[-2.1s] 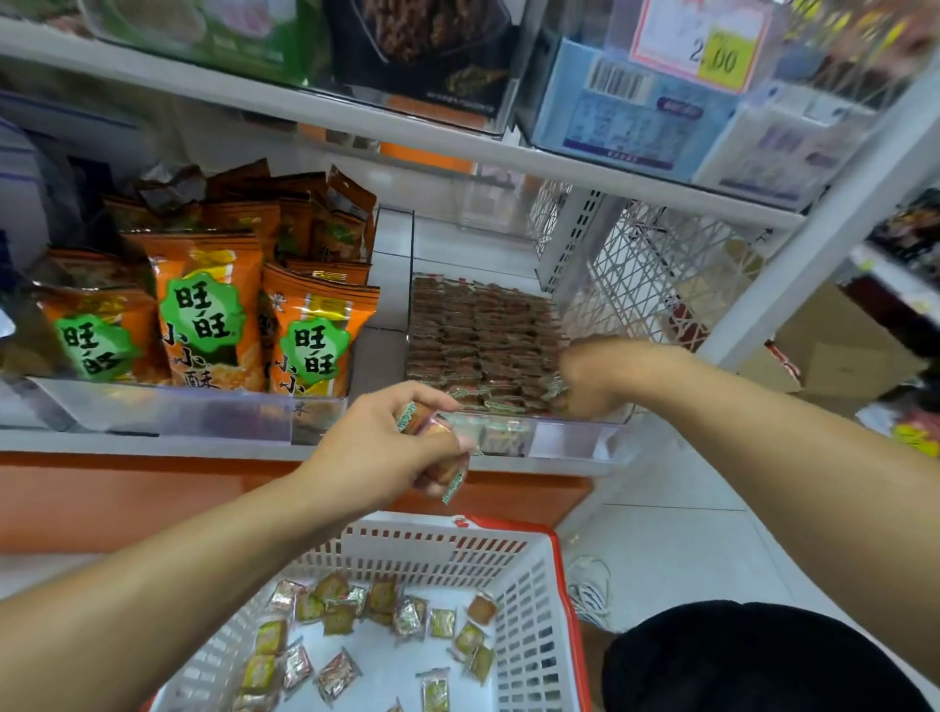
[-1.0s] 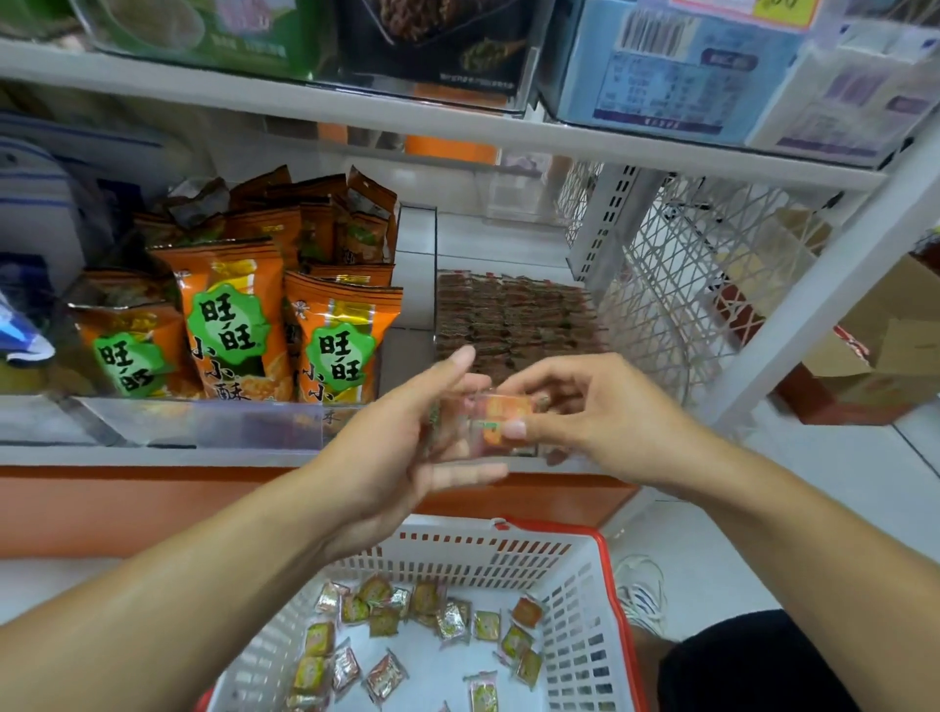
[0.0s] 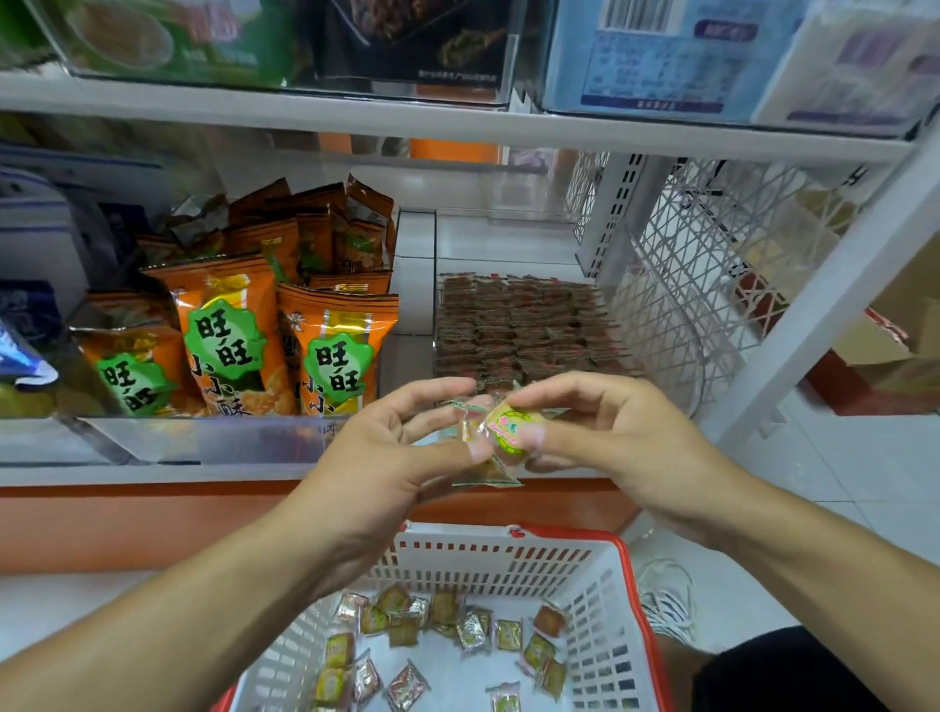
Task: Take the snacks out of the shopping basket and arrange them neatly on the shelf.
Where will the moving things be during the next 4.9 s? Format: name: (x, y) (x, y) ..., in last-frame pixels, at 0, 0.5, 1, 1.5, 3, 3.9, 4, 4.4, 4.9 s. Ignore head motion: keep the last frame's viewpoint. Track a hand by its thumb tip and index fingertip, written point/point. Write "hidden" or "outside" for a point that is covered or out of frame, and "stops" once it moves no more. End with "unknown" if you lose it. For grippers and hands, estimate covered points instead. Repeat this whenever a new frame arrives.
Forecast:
pair of small wrapped snacks: (499, 436) (501, 409) (501, 420) (629, 362) hidden hidden hidden hidden hidden
stack of small wrapped snacks: hidden hidden hidden hidden outside outside outside outside (490, 666)
few small wrapped yellow snacks: hidden hidden hidden hidden outside outside outside outside (453, 698)
left hand: (488, 460)/(483, 387) (479, 436)/(452, 385) (492, 427)/(469, 409) (521, 495)/(523, 398) (409, 670)/(419, 625) outside outside outside outside/(463, 703)
right hand: (525, 430)/(509, 412) (538, 399)/(519, 386) (508, 421)/(482, 423) (658, 387)/(637, 376) (512, 684)/(503, 661) unknown

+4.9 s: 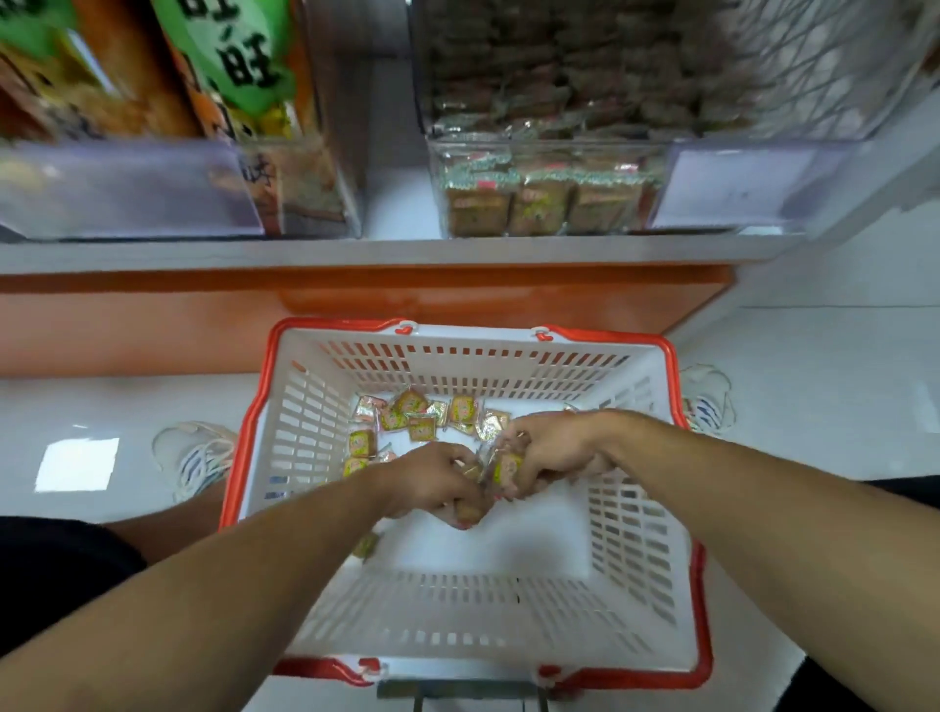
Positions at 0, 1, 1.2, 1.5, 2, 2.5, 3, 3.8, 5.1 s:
stack of small wrapped snacks: (507, 464) (511, 21) (507, 59) (521, 134) (562, 153) (468, 31) (513, 34) (529, 132) (461, 204)
few small wrapped yellow snacks: (468, 492) hidden outside outside hidden hidden hidden hidden (320, 121)
left hand: (477, 513)/(480, 494) outside/(468, 74) (452, 55)/(473, 95) (486, 129)/(514, 99) (499, 156)/(529, 117) (445, 41)/(483, 87) (428, 15)/(485, 99) (458, 126)/(482, 130) (380, 49)/(530, 181)
right hand: (516, 496)/(494, 464) (482, 113)/(429, 63) (510, 141)/(483, 74) (534, 228)/(469, 109) (585, 255)/(494, 139) (542, 165)/(483, 67) (515, 155)/(539, 46) (588, 226)/(572, 125) (435, 316)/(386, 80)

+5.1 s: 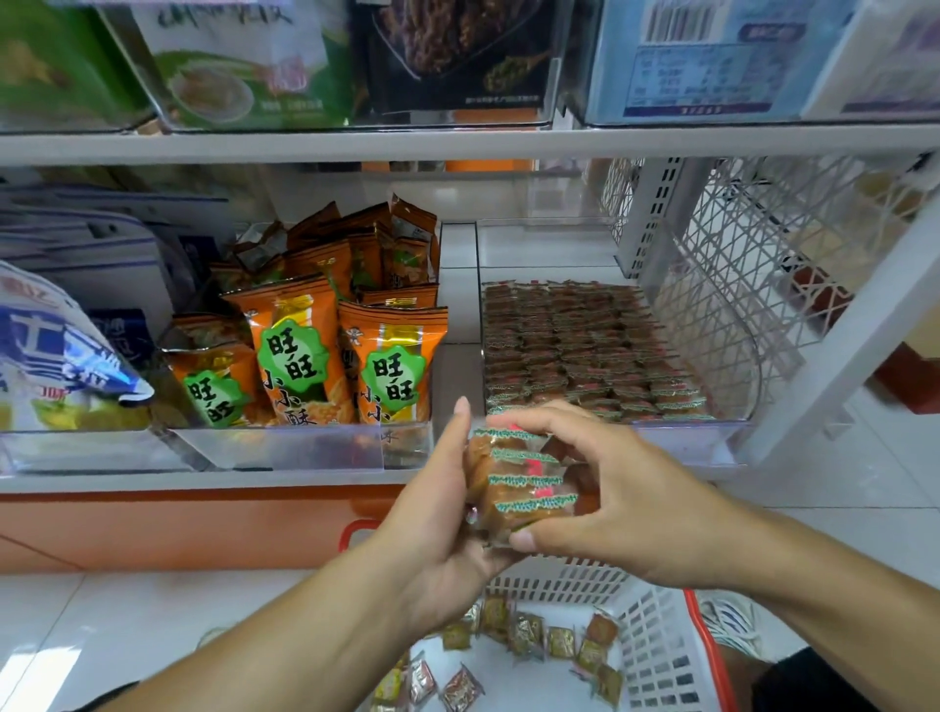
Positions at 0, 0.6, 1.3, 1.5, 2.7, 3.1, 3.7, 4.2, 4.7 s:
stack of small wrapped snacks: (524, 482) (557, 321) (502, 275) (499, 281) (500, 271) stops
few small wrapped yellow snacks: (477, 467) (480, 413) (460, 364) (458, 365) (488, 433) (512, 423) (536, 427) (547, 417) (522, 304)
left hand: (476, 392)/(555, 449) (476, 347)/(499, 384) (508, 336)/(492, 329) (505, 335)/(492, 328) (455, 354)/(546, 397) (455, 359)/(497, 395) (521, 447)/(530, 439) (512, 429)/(504, 371) (538, 418)/(485, 328)
right hand: (511, 541)/(488, 423) (537, 370)/(544, 283) (504, 293)/(501, 246) (504, 291)/(504, 252) (502, 465)/(469, 378) (551, 416)/(528, 394) (563, 441)/(536, 401) (543, 446)/(537, 391) (526, 311)/(526, 285)

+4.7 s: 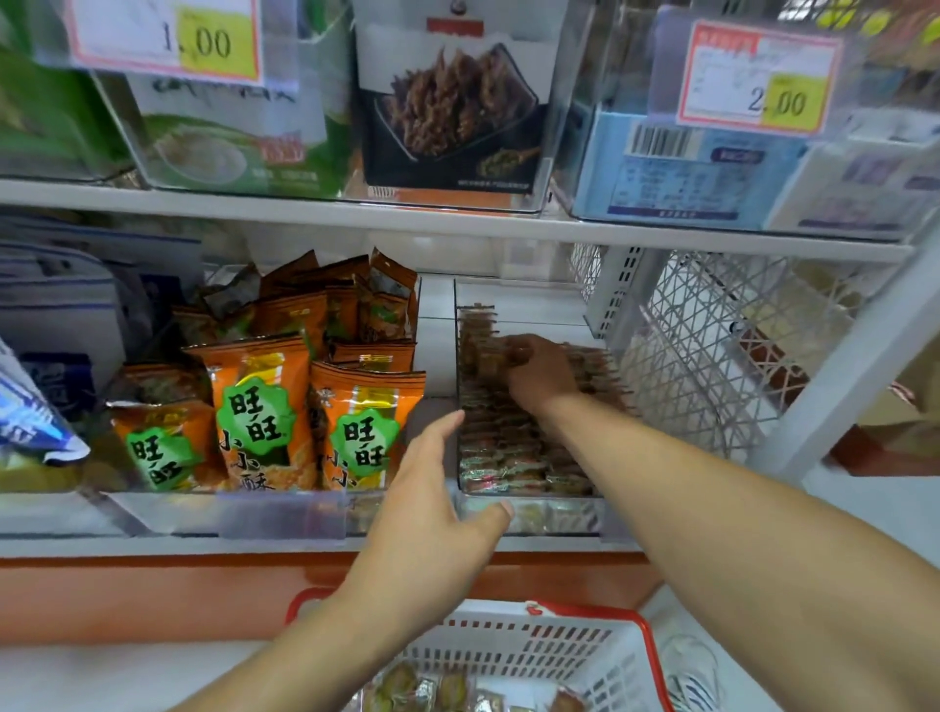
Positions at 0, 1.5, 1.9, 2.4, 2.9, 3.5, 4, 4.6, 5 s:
few small wrapped yellow snacks: (496, 363) hidden hidden hidden hidden hidden hidden (479, 374) (479, 374)
handful of small wrapped snacks: hidden outside outside outside outside outside outside (544, 593) (602, 460)
bunch of yellow-label wrapped snacks: hidden outside outside outside outside outside outside (471, 615) (469, 545)
left hand: (513, 492)/(462, 395) outside outside outside outside outside outside (531, 590)/(533, 572) (482, 532)/(495, 529)
right hand: (500, 370)/(500, 344) outside/(491, 688) outside outside/(459, 689) outside outside outside (500, 638)/(498, 557) (565, 468)/(580, 426)

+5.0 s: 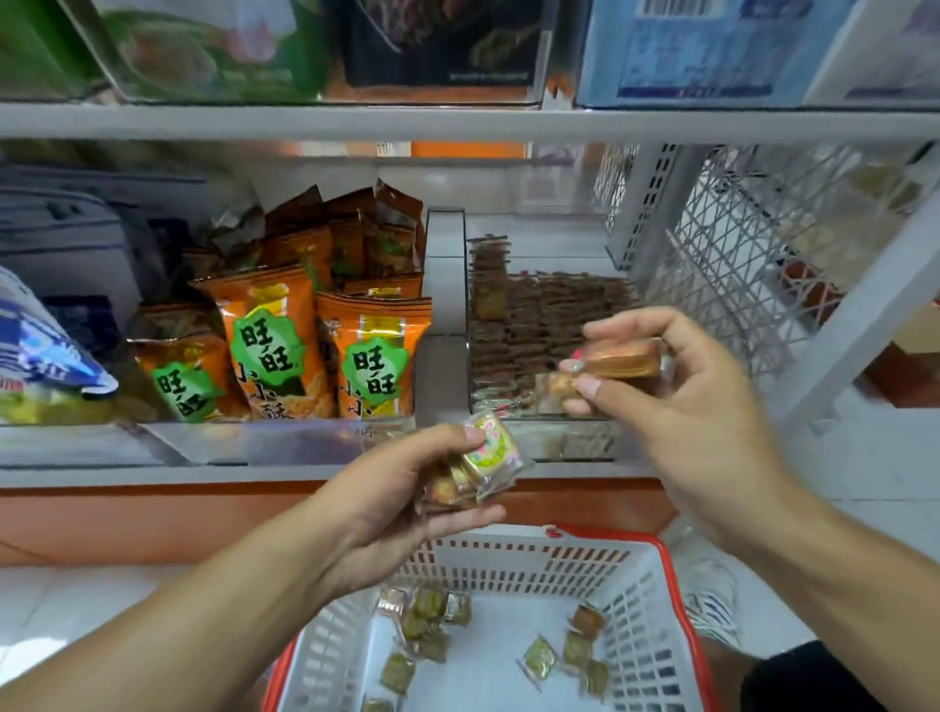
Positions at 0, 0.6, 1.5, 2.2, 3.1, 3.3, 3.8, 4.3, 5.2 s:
handful of small wrapped snacks: (609, 367) (529, 435) (566, 407) (554, 397) (547, 430) (535, 436) (512, 450) (512, 441) (564, 296)
bunch of yellow-label wrapped snacks: (477, 460) (460, 452) (473, 463) (469, 442) (478, 442) (479, 445) (463, 448) (454, 433) (506, 393)
small wrapped orange snack: hidden hidden hidden hidden (398, 445) (407, 446) (410, 449) (396, 434) (449, 384)
left hand: (490, 448)/(505, 447) (486, 409)/(520, 413) (487, 445)/(504, 437) (472, 434)/(467, 425) (472, 435)/(472, 419) (480, 438)/(473, 420) (486, 450)/(473, 416) (463, 438)/(452, 411) (515, 401)/(463, 314)
right hand: (575, 385)/(590, 341) (496, 459)/(495, 381) (532, 440)/(544, 402) (551, 428)/(573, 352) (549, 455)/(558, 411) (538, 456)/(522, 405) (517, 449)/(482, 445) (538, 434)/(495, 430) (540, 292)/(565, 273)

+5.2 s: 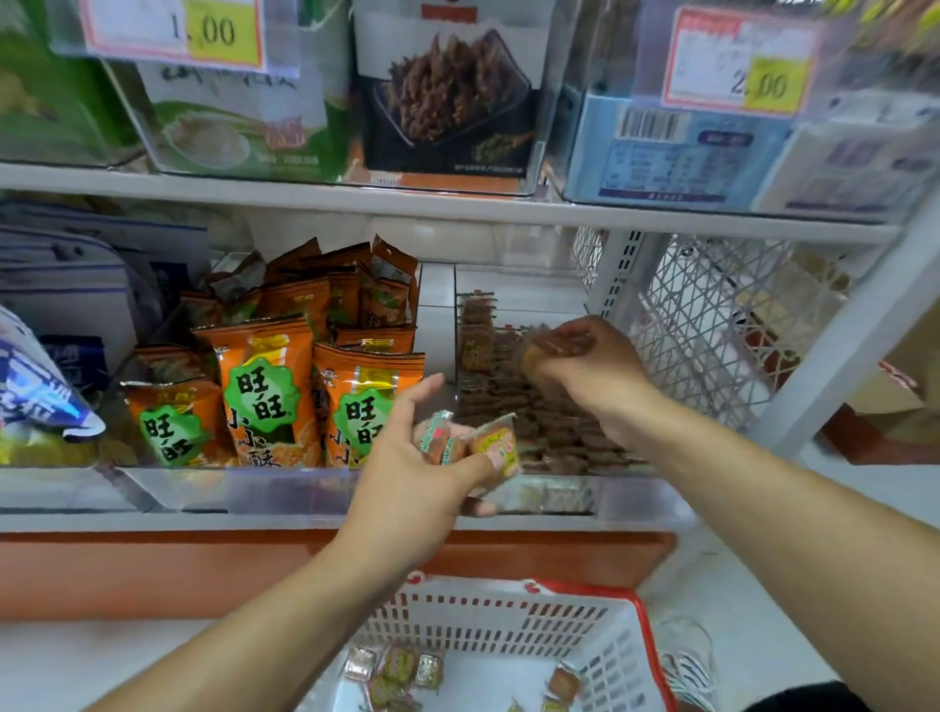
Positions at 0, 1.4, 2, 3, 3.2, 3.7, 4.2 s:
handful of small wrapped snacks: (546, 357) (509, 323) stops
bunch of yellow-label wrapped snacks: (492, 449) (485, 452) (494, 492) (490, 467) (497, 465) (529, 357) (513, 351)
small wrapped orange snack: (438, 439) (420, 440) (402, 450) (390, 450) (403, 451) (428, 446) (432, 480)
left hand: (500, 458)/(453, 372) (482, 433)/(480, 407) (481, 469)/(460, 423) (460, 472)/(452, 425) (467, 469)/(467, 431) (486, 443)/(442, 427) (443, 401)/(462, 438)
right hand: (525, 353)/(548, 336) (493, 446)/(492, 422) (499, 498)/(488, 454) (523, 478)/(511, 438) (510, 477)/(490, 455) (535, 368)/(528, 334) (527, 354)/(509, 324)

